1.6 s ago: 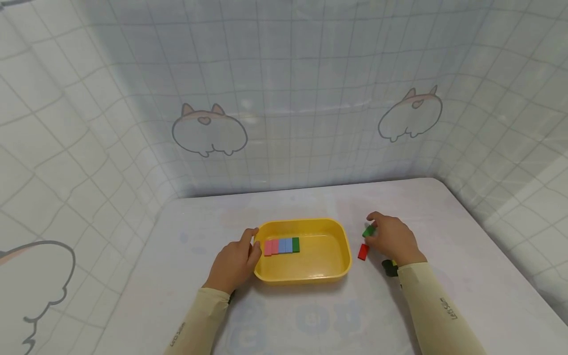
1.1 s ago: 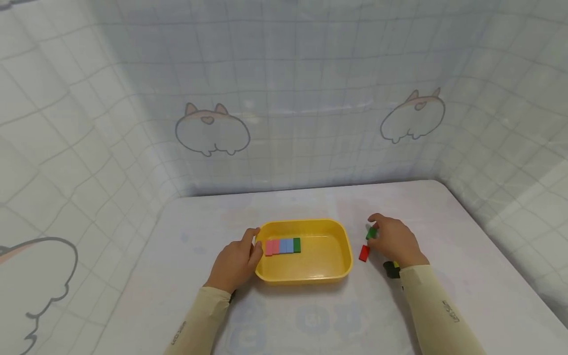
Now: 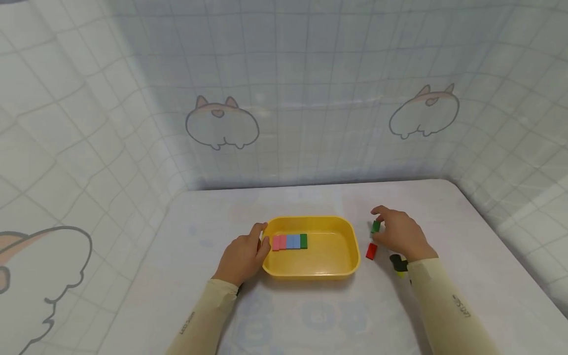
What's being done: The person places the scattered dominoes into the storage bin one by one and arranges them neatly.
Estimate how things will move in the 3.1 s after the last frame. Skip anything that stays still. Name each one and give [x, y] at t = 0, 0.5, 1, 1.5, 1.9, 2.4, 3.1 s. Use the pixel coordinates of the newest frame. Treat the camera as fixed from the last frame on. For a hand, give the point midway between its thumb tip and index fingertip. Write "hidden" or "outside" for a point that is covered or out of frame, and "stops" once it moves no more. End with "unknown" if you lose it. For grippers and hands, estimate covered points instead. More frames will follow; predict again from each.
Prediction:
green domino: [376, 226] [361, 216] [336, 215] [315, 222] [312, 229] [314, 235] [310, 238]
right hand: [367, 227] [353, 215] [328, 216] [306, 224] [301, 230] [303, 234] [300, 238]

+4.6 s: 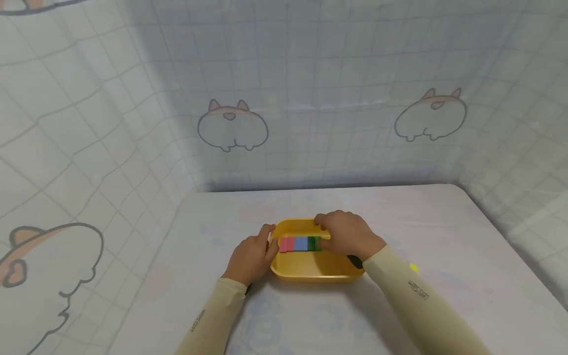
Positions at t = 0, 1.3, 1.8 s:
right hand: [310, 236] [370, 238] [373, 237]

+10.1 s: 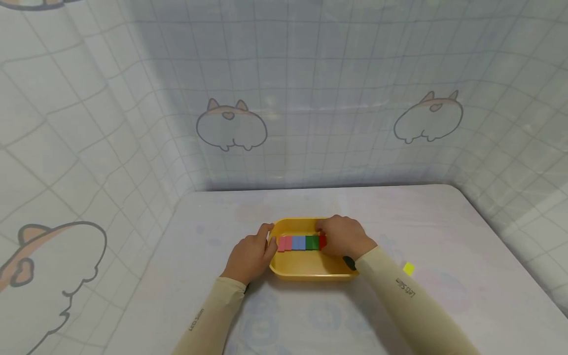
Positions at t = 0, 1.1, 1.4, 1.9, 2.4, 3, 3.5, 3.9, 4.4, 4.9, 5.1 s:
right hand: [313, 241] [328, 223] [338, 224] [359, 235] [375, 247] [390, 256] [391, 258] [392, 260] stops

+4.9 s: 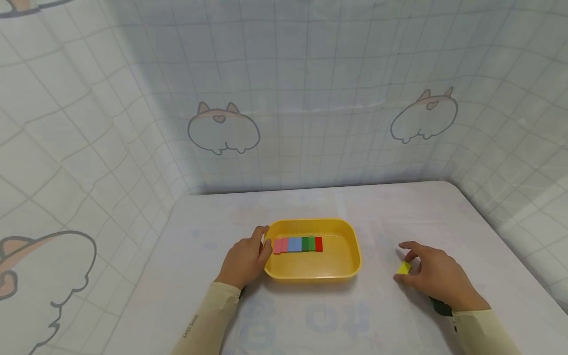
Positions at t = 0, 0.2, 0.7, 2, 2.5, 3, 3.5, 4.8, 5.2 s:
yellow domino: [405, 268] [404, 267] [405, 266] [402, 264] [396, 262] [394, 261] [387, 257] [364, 227] [352, 221]
right hand: [391, 266] [391, 266] [392, 266] [390, 265] [385, 262] [383, 261] [375, 257] [355, 227] [343, 222]

